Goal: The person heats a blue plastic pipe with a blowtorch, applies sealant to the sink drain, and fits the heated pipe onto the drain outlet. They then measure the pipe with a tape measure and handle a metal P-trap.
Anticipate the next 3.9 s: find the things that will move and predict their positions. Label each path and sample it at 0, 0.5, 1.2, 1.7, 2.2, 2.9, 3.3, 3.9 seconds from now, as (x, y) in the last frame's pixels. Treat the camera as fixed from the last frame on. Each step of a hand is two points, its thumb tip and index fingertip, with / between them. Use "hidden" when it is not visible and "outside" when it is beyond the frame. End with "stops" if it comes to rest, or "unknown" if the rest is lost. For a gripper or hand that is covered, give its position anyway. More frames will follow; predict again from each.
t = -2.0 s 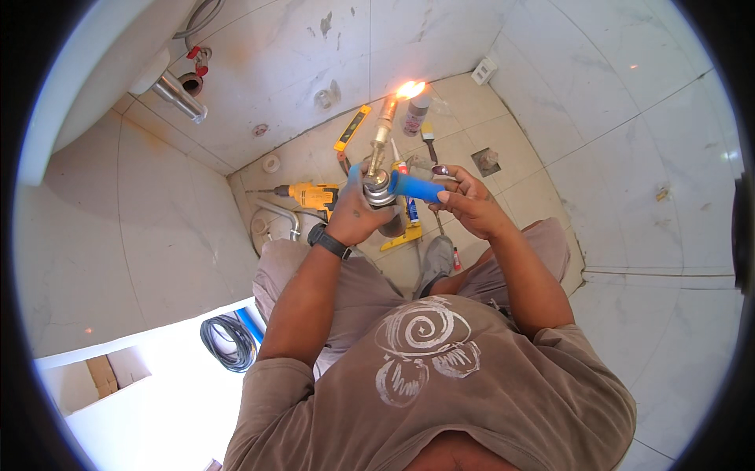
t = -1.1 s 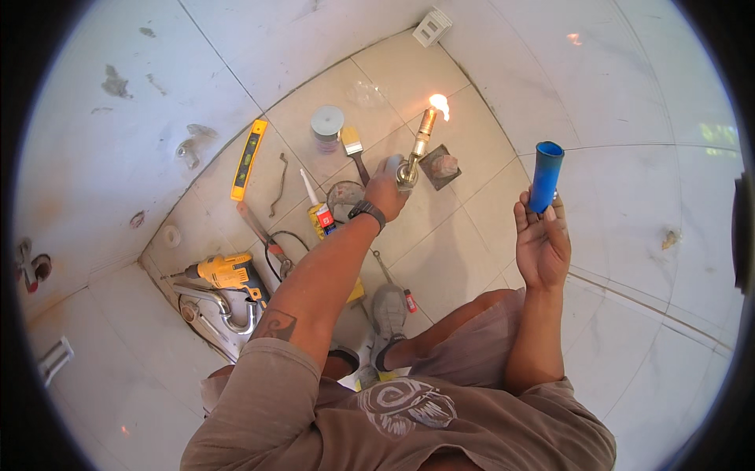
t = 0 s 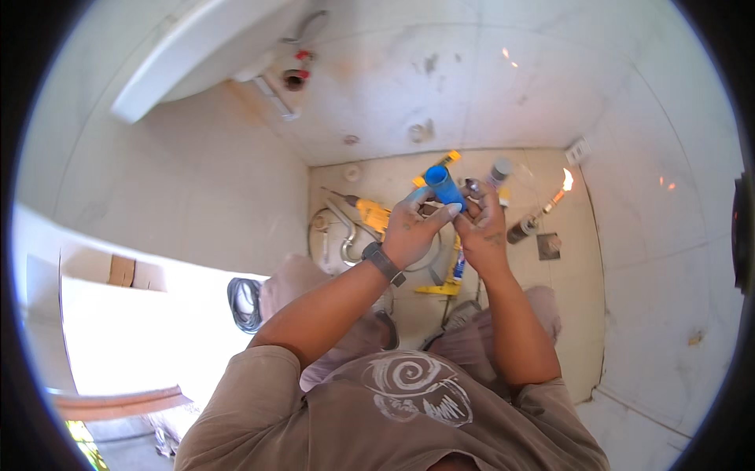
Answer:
short blue plastic pipe: (446, 190) (326, 144) (316, 137) (314, 131) stops
chrome slip nut: (472, 186) (340, 150) hidden hidden hidden hidden hidden hidden
left hand: (453, 208)/(447, 194) (333, 154)/(331, 151) (318, 133)/(314, 132) stops
right hand: (453, 212)/(467, 181) (334, 163)/(335, 146) (323, 140)/(326, 118) stops

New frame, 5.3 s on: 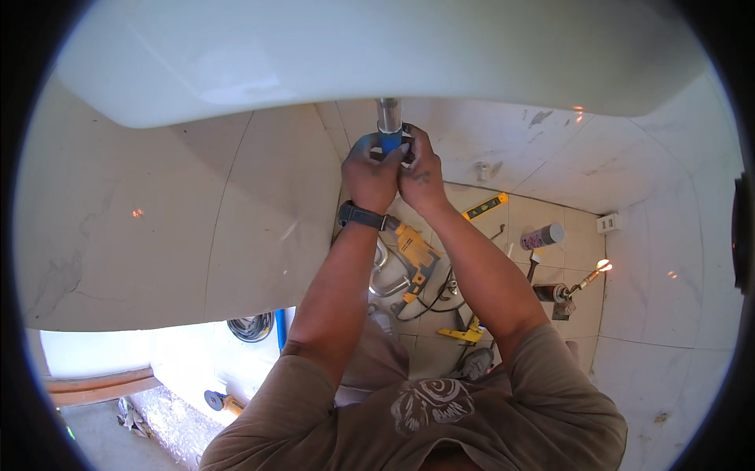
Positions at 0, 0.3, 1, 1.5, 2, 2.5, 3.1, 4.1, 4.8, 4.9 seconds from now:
short blue plastic pipe: (390, 142) (389, 139) (394, 138) (395, 135) (394, 133) (398, 133) (397, 133) (381, 131) (388, 132) (389, 132)
chrome slip nut: (406, 137) (415, 157) hidden hidden hidden hidden hidden (526, 298) (520, 306) (521, 306)
left hand: (401, 147)/(386, 140) (406, 152)/(394, 140) (416, 141)/(405, 149) (412, 136)/(406, 143) (415, 139)/(405, 144) (418, 143)/(410, 146) (413, 136)/(406, 143) (403, 130)/(394, 138) (412, 128)/(403, 138) (411, 126)/(404, 138)
right hand: (395, 157)/(407, 127) (399, 162)/(419, 127) (600, 214)/(615, 187) unknown

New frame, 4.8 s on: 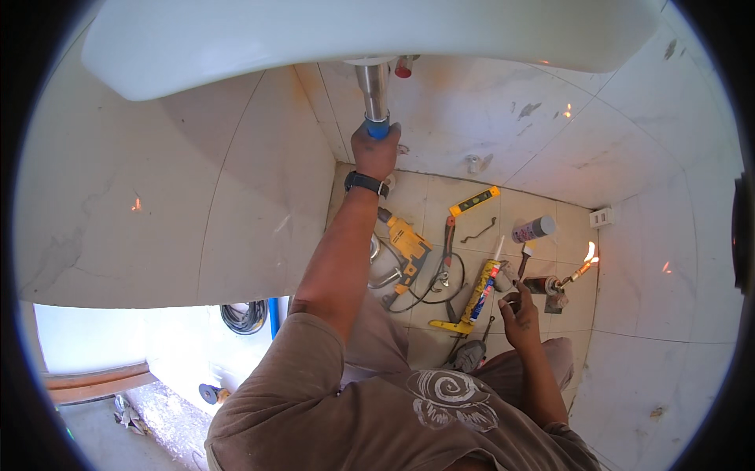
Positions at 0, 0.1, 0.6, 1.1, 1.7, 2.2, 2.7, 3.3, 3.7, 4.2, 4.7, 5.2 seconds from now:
short blue plastic pipe: (377, 127) (378, 127) (380, 128) (392, 127) (391, 125) (394, 118) (393, 118) (392, 126) (373, 125) (363, 125) (370, 127) (370, 129)
chrome slip nut: (511, 299) (512, 299) (507, 303) (498, 310) (492, 316) (499, 318) (503, 323) (499, 322) hidden hidden hidden hidden
left hand: (401, 123)/(392, 134) (400, 122)/(393, 133) (404, 133)/(391, 127) (407, 154)/(394, 130) (404, 143)/(400, 135) (413, 119)/(403, 127) (410, 120)/(403, 127) (414, 151)/(397, 134) (389, 142)/(381, 136) (375, 143)/(368, 143) (386, 144)/(377, 139) (383, 148)/(377, 140)
right hand: (503, 303)/(517, 281) (503, 303)/(517, 282) (497, 308)/(511, 286) (487, 316)/(501, 291) (482, 321)/(496, 296) (490, 324)/(505, 298) (494, 327)/(509, 301) (489, 327)/(504, 303) (535, 293)/(544, 293) (551, 281)/(566, 292) stops

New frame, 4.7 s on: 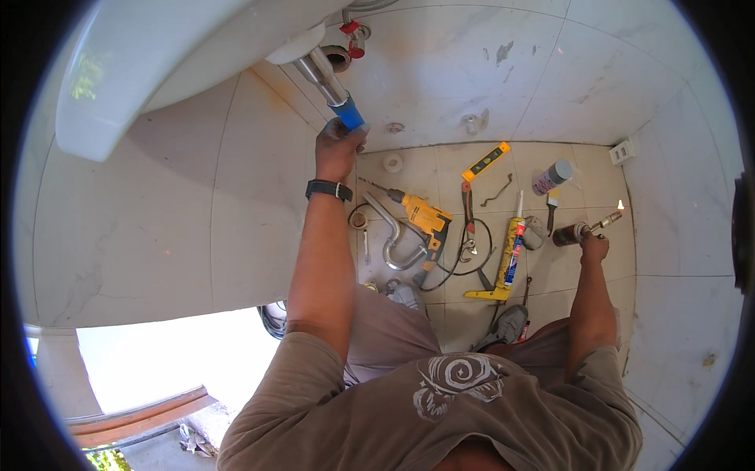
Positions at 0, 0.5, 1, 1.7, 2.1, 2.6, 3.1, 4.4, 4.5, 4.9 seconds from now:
left hand: (366, 125)/(358, 123) (365, 130)/(360, 124) (368, 127)/(367, 116) stops
right hand: (586, 229)/(600, 235) (584, 231)/(599, 238) (553, 227)/(567, 218) (358, 43)/(339, 70) (352, 44)/(333, 69) (348, 47)/(331, 70) (372, 81)/(360, 83) (332, 149)/(339, 126) (321, 141)/(331, 111) (332, 137)/(349, 93)

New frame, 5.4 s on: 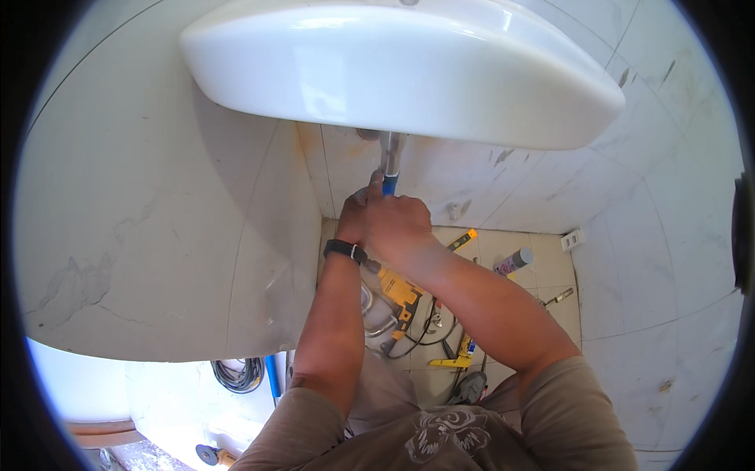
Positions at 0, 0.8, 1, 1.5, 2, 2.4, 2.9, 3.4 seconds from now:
chrome slip nut: hidden (466, 261) hidden hidden hidden hidden (482, 254) hidden
left hand: (384, 199)/(379, 190) (387, 199)/(383, 189) (385, 201)/(375, 191) (374, 279)/(366, 252) (405, 296)/(395, 273) (405, 298)/(397, 282) (386, 278)/(382, 252) (153, 329)/(108, 309)
right hand: (378, 220)/(382, 174) (458, 279)/(463, 255) (460, 341)/(462, 317) (433, 231)/(419, 197) (384, 157)/(363, 131) (433, 193)/(424, 173) (505, 261)/(480, 252) (391, 288)/(393, 268)

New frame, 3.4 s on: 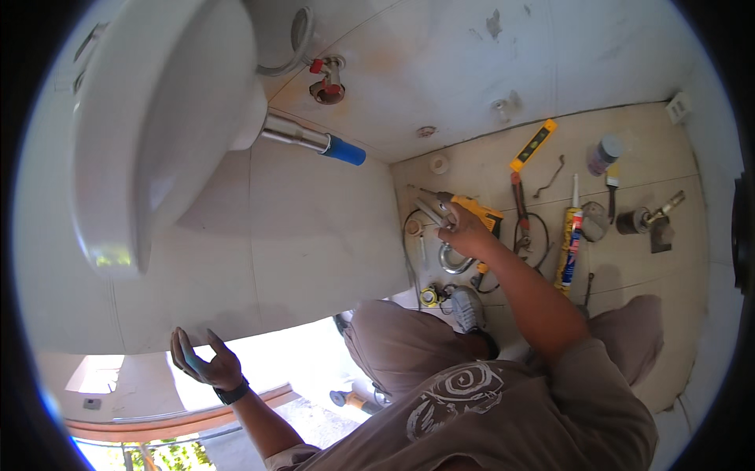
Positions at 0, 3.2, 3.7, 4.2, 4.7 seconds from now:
left hand: (203, 331)/(178, 330) (488, 260)/(487, 240) (491, 248)/(493, 232) (490, 255)/(493, 240) (482, 257)/(489, 238)
right hand: (437, 230)/(445, 204) (332, 186)/(345, 138) (321, 108)/(325, 102) (317, 90)/(322, 95) (336, 105)/(346, 93)

